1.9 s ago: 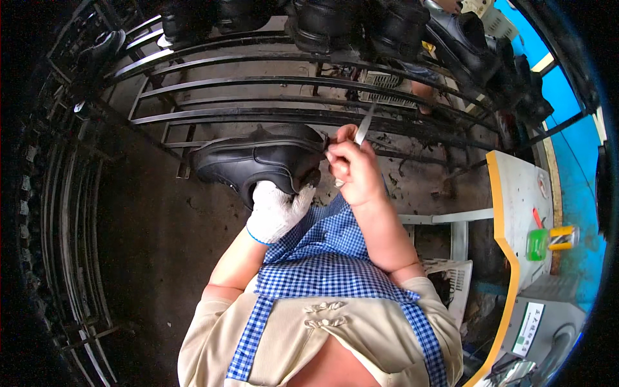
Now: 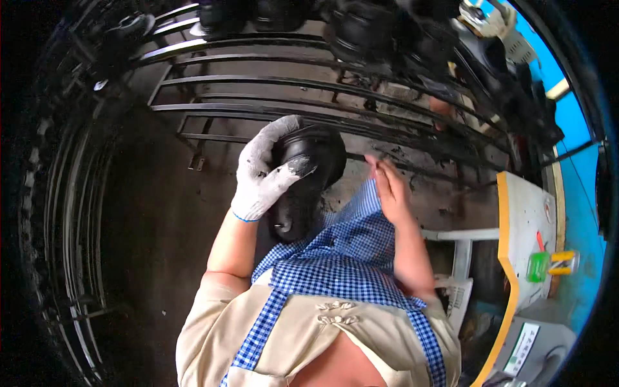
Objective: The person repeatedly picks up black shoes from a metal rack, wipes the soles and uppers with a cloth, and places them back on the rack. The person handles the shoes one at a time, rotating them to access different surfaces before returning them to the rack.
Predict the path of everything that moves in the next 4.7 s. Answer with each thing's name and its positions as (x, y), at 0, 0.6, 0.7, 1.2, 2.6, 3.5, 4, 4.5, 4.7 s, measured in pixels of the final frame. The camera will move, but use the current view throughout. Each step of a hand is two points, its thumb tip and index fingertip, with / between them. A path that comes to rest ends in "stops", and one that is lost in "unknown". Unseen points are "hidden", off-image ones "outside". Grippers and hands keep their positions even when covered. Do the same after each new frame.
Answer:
black leather shoe: (304, 179) (321, 218) (320, 218) (324, 224) (138, 112) (145, 29) stops
black leather shoe: (222, 15) (222, 15) (222, 15) (222, 15) (222, 15) (222, 0) (282, 165) (306, 163) (301, 164)
small trimming knife: hidden (360, 218) (363, 219) (369, 205) (346, 191) (361, 195) (334, 171) (360, 196) (350, 196)
left hand: (310, 163)/(294, 122) (353, 210)/(353, 168) (359, 218)/(362, 176) (353, 219)/(358, 182) (137, 182)/(143, 163) (210, 8)/outside (256, 156)/(253, 138) (322, 190)/(327, 160) (320, 188)/(328, 161)
right hand: (369, 178)/(362, 169) (382, 200)/(379, 193) (385, 207)/(386, 203) (379, 203)/(383, 195) (326, 201)/(321, 187) (341, 200)/(336, 201) (302, 195)/(317, 147) (347, 182)/(346, 160) (352, 175)/(351, 167)

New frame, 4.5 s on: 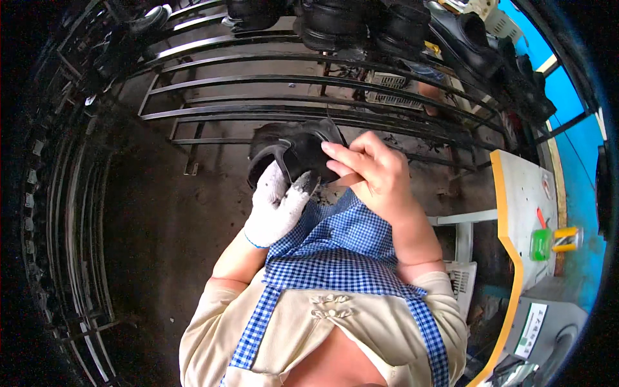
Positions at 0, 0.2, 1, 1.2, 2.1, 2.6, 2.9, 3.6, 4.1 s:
black leather shoe: (293, 155) (289, 157) (298, 150) (299, 167) (300, 221) (307, 193) (289, 168) (213, 116) (164, 14)
small trimming knife: (346, 181) (338, 183) hidden hidden (339, 224) (385, 152) (366, 162) (331, 180) (309, 191)
left hand: (308, 178)/(311, 148) (307, 177)/(313, 150) (300, 210)/(304, 179) (255, 148)/(233, 121) (330, 215)/(338, 176) (306, 182)/(311, 137) (245, 115)/(242, 101) (228, 199)/(217, 179) (147, 28)/(142, 10)
right hand: (332, 169)/(328, 146) (338, 162)/(335, 153) (344, 189)/(329, 179) (341, 195)/(327, 188) (353, 205)/(355, 196) (354, 174)/(354, 169) (325, 210)/(302, 195) (271, 194)/(269, 145) (298, 204)/(299, 179)

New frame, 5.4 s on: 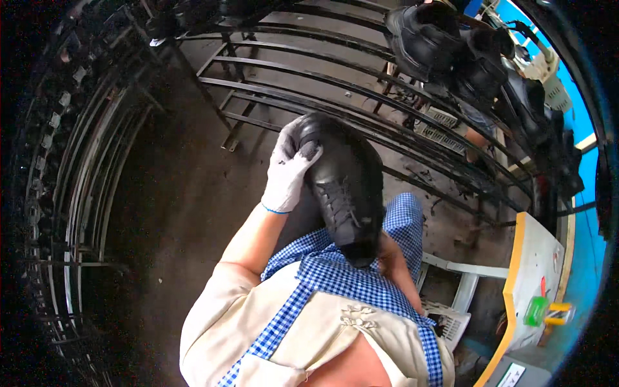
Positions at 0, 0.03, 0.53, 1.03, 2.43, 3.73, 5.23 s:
black leather shoe: (343, 186) (343, 186) (348, 215) (336, 233) (345, 128) (323, 8) (323, 8)
black leather shoe: (426, 41) (426, 41) (426, 41) (426, 41) (426, 41) (434, 107) (378, 171)
small trimming knife: hidden hidden (385, 220) (373, 240) hidden hidden hidden
left hand: (320, 149)/(304, 117) (325, 150)/(312, 117) (365, 211)/(373, 169) (373, 239)/(383, 205) (314, 121)/(287, 79) (437, 188)/(436, 164) (360, 171)/(371, 152)
right hand: (367, 228)/(359, 219) (371, 220)/(358, 219) (395, 209)/(384, 193) (392, 232)/(396, 227) (387, 182)/(357, 189) (397, 188)/(458, 148) (384, 253)/(381, 247)

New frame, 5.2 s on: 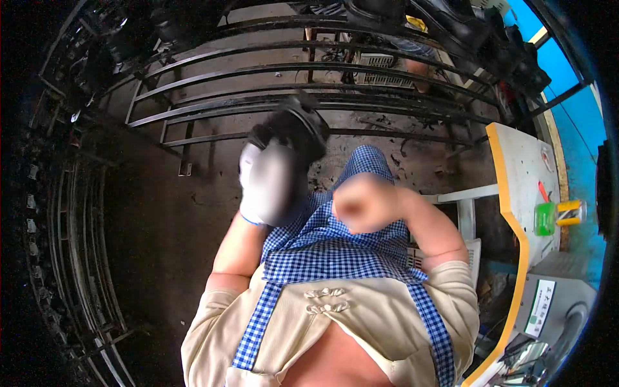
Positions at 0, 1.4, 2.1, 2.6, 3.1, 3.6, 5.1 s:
black leather shoe: (288, 145) (290, 170) (307, 207) (306, 178) (299, 60) outside outside
black leather shoe: (375, 12) (375, 12) (375, 12) (375, 12) (375, 12) (375, 12) (326, 136)
small trimming knife: hidden (388, 157) (342, 199) (384, 142) hidden hidden (377, 174)
left hand: (285, 150)/(289, 126) (296, 164)/(284, 117) (336, 194)/(335, 152) (300, 159)/(294, 120) (273, 97)/(228, 51) (310, 89)/(317, 50) (326, 144)/(335, 127)
right hand: (347, 221)/(340, 217) (358, 157)/(357, 146) (361, 177)/(365, 171) (355, 163)/(354, 151) (345, 135)/(318, 144) (307, 58)/(286, 59) (366, 147)/(357, 129)

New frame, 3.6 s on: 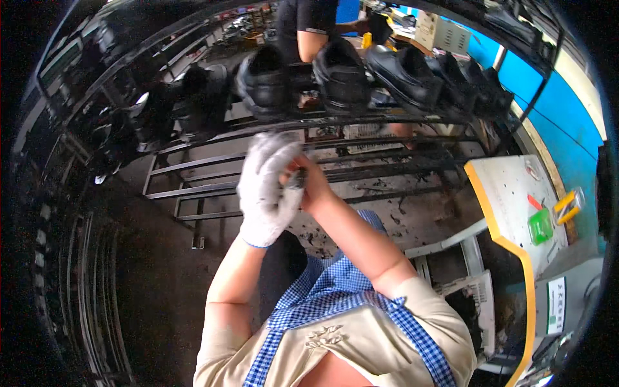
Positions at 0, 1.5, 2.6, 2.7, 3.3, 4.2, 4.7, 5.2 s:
black leather shoe: (340, 75) (313, 209) (296, 221) (296, 223) (296, 231) (319, 260) (319, 243) (356, 148)
small trimming knife: hidden (358, 234) hidden hidden hidden (343, 260) (378, 216) hidden
left hand: (296, 176)/(296, 148) (316, 215)/(323, 200) (345, 279)/(342, 261) (345, 282)/(345, 262) (292, 224)/(272, 193) (336, 252)/(335, 227) (314, 231)/(309, 198) (327, 187)/(296, 145)
right hand: (296, 145)/(280, 147) (348, 213)/(337, 200) (353, 230)/(340, 230) (355, 231)/(339, 233) (348, 238)/(344, 237) (355, 244)/(355, 234) (357, 239)/(356, 223) (366, 211)/(353, 203)

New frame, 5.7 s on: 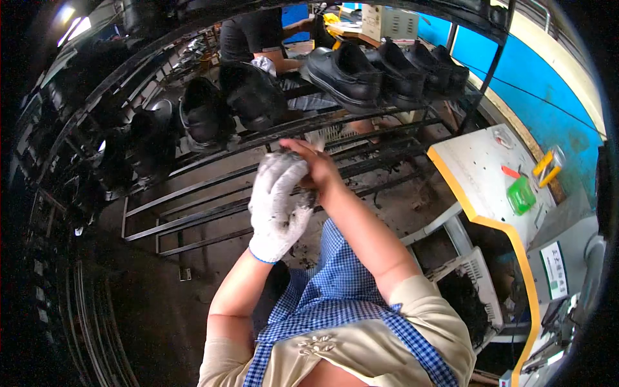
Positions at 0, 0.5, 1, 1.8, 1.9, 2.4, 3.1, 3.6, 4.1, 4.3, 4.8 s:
black leather shoe: (341, 74) (337, 76) (396, 132) (278, 233) (276, 233) (279, 234) (256, 234) (275, 231) (255, 260) (274, 267) (283, 279)
small trimming knife: hidden hidden (418, 184) (336, 248) (333, 250) (361, 193) (358, 207) (354, 217) (350, 228) (328, 252) (313, 272)
left hand: (309, 192)/(304, 164) (361, 115)/(339, 82) (338, 175)/(329, 134) (304, 241)/(304, 226) (307, 242)/(304, 225) (308, 243)/(306, 228) (284, 243)/(277, 245) (269, 264)/(254, 241) (269, 252)/(256, 218) (289, 258)/(284, 225) (310, 266)/(306, 237)
right hand: (300, 138)/(289, 139) (347, 103)/(388, 88) (421, 162)/(452, 148) (319, 234)/(313, 219) (322, 229)/(315, 221) (339, 200)/(334, 200) (348, 210)/(346, 198) (338, 234)/(316, 233) (322, 236)/(316, 231) (309, 242)/(298, 237) (319, 253)/(320, 245)

